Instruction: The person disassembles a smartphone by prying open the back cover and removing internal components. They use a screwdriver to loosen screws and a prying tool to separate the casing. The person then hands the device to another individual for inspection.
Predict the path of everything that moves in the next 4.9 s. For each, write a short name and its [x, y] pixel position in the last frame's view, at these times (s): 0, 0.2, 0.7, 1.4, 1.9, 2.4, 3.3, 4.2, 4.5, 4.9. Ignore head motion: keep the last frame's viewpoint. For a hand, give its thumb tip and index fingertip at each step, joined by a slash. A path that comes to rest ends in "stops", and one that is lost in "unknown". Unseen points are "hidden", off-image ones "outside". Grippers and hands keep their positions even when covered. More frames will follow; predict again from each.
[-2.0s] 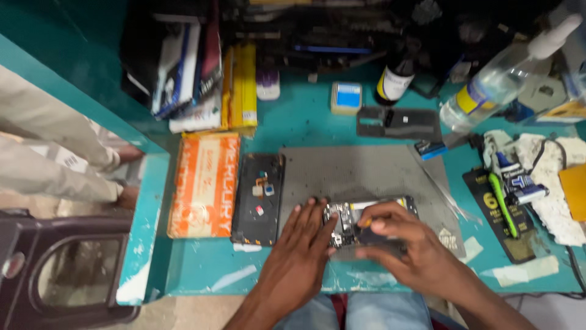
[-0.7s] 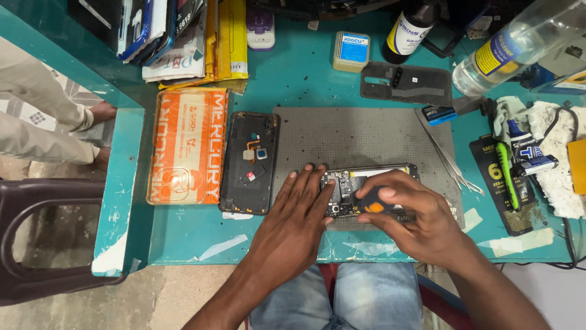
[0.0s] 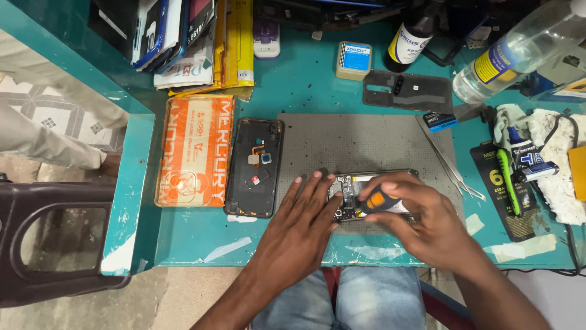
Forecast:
opened black smartphone: [371, 195] [370, 195] [375, 199] [384, 202] [383, 201] [381, 200] [385, 204] [376, 202] stops
black and orange screwdriver: [370, 202] [373, 205] [426, 181] [444, 163] [449, 162] [446, 159] [435, 164] [463, 148] [443, 174] [444, 177]
left hand: [333, 224]/[336, 192] [334, 226]/[333, 187] [340, 227]/[335, 186] [346, 226]/[342, 218] [355, 220]/[348, 206] [352, 218]/[347, 202] [346, 222]/[348, 210] [296, 169]/[288, 159] [241, 174]/[233, 173] [230, 181]/[230, 175]
right hand: [373, 223]/[385, 185] [372, 230]/[387, 192] [412, 198]/[460, 142] [426, 176]/[479, 120] [431, 174]/[485, 121] [428, 174]/[480, 122] [419, 182]/[462, 122] [447, 169]/[472, 108] [436, 185]/[428, 142] [398, 216]/[394, 167]

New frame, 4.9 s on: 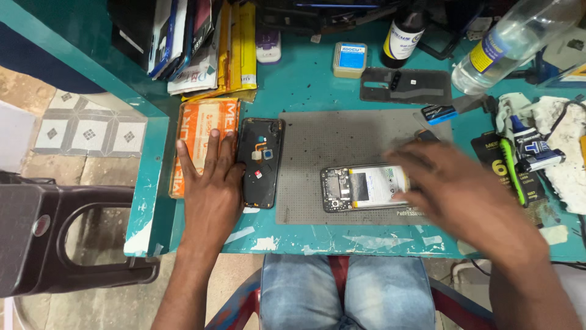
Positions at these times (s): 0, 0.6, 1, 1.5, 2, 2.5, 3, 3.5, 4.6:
opened black smartphone: [369, 187] [362, 186] [350, 184] [366, 180] [355, 181] [357, 187] [358, 192] stops
left hand: [239, 173]/[239, 168] [251, 190]/[244, 182] [318, 203]/[321, 171] [315, 196]/[330, 180] [345, 172]/[333, 130] [352, 186]/[336, 136] [361, 196]/[336, 137] [366, 199]/[339, 139] [368, 200]/[341, 140]
right hand: [393, 198]/[386, 151] [375, 207]/[380, 165] [365, 194]/[370, 192] [365, 205]/[397, 159] [364, 196]/[344, 171] [381, 193]/[370, 176] [379, 208]/[373, 191] [381, 212]/[375, 199] [384, 211]/[377, 199]

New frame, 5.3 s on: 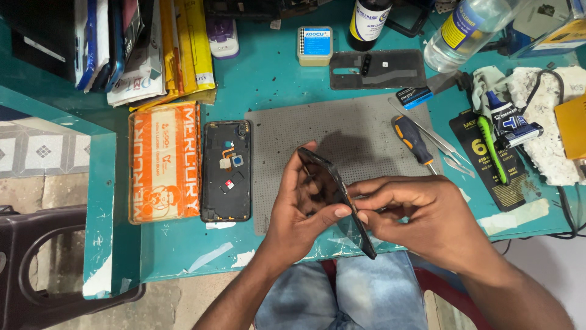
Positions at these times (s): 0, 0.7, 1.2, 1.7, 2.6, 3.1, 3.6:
opened black smartphone: [336, 201] [335, 200] [336, 202] [335, 201] [337, 201] [338, 196] [296, 214]
left hand: [348, 209]/[311, 142] [345, 209]/[309, 143] [348, 212]/[311, 142] [347, 210]/[309, 142] [348, 208]/[312, 141] [340, 198]/[322, 163] [296, 222]/[280, 180]
right hand: [366, 220]/[357, 205] [369, 220]/[356, 205] [373, 222]/[360, 206] [370, 220]/[358, 206] [373, 219]/[361, 205] [364, 209]/[352, 193] [327, 239]/[323, 210]

